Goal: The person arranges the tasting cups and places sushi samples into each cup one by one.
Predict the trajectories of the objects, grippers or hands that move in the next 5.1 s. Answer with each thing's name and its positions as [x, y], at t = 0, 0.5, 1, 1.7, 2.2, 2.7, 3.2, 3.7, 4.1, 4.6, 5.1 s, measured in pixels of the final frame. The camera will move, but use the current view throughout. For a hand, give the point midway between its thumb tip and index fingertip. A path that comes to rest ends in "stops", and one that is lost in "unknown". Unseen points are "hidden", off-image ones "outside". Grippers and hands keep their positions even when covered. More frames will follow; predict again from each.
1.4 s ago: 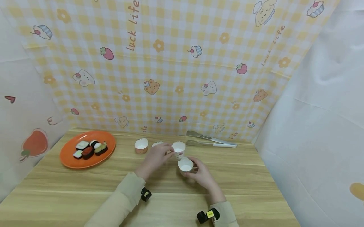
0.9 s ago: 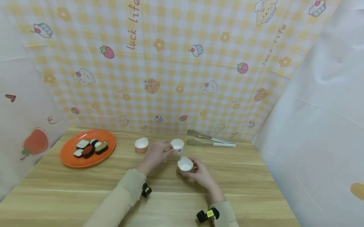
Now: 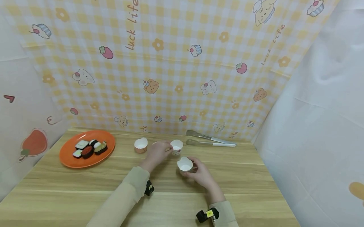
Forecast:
left hand: [171, 151] [170, 152] [169, 154] [169, 154] [169, 153] [168, 152] [168, 151] [171, 153] [172, 156] [173, 161] [175, 165]

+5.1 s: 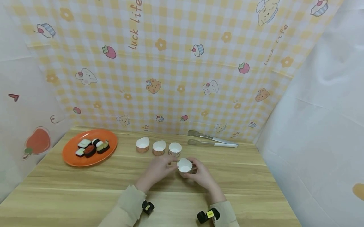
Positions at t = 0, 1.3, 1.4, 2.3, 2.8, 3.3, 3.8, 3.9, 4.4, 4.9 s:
left hand: [176, 165] [175, 172] [174, 172] [174, 173] [174, 173] [174, 173] [174, 172] stops

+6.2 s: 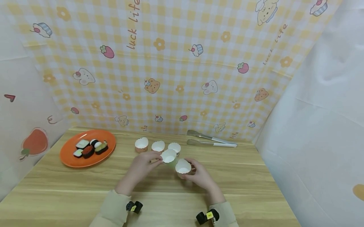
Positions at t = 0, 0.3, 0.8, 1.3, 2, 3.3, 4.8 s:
green paper cup: [169, 158] [164, 157] [153, 158] [146, 158] [136, 158] [134, 161] [134, 161]
left hand: [160, 162] [155, 162] [145, 163] [138, 163] [128, 163] [126, 165] [130, 157]

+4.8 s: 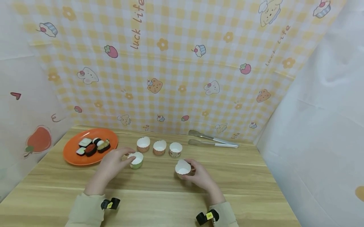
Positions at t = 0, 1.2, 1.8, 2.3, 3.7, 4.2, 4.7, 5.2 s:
tan paper cup: [183, 169] [183, 169] [182, 169] [183, 168] [181, 169] [179, 169] [175, 168] [168, 166]
left hand: [132, 155] [156, 159] [167, 167] [174, 173] [173, 175] [171, 175] [167, 174] [160, 172]
right hand: [180, 169] [181, 169] [180, 169] [180, 168] [179, 170] [179, 170] [181, 169] [188, 166]

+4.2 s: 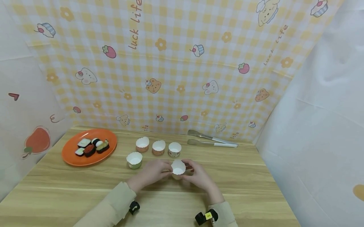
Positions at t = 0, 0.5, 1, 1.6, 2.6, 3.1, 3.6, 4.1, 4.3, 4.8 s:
tan paper cup: [178, 169] [174, 168] [167, 166] [161, 165] [156, 165] stops
left hand: [170, 175] [166, 174] [159, 172] [153, 171] [149, 171] [147, 168] [137, 163] [115, 154] [107, 151] [89, 150]
right hand: [178, 170] [180, 168] [187, 165] [202, 164] [217, 152] [219, 148] [222, 144] stops

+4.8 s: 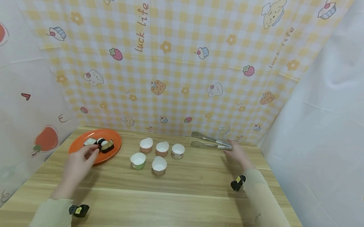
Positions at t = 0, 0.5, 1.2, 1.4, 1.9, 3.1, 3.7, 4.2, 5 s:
left hand: [94, 149] [78, 152] [64, 158] [63, 160] [64, 162] [73, 162] [79, 162] stops

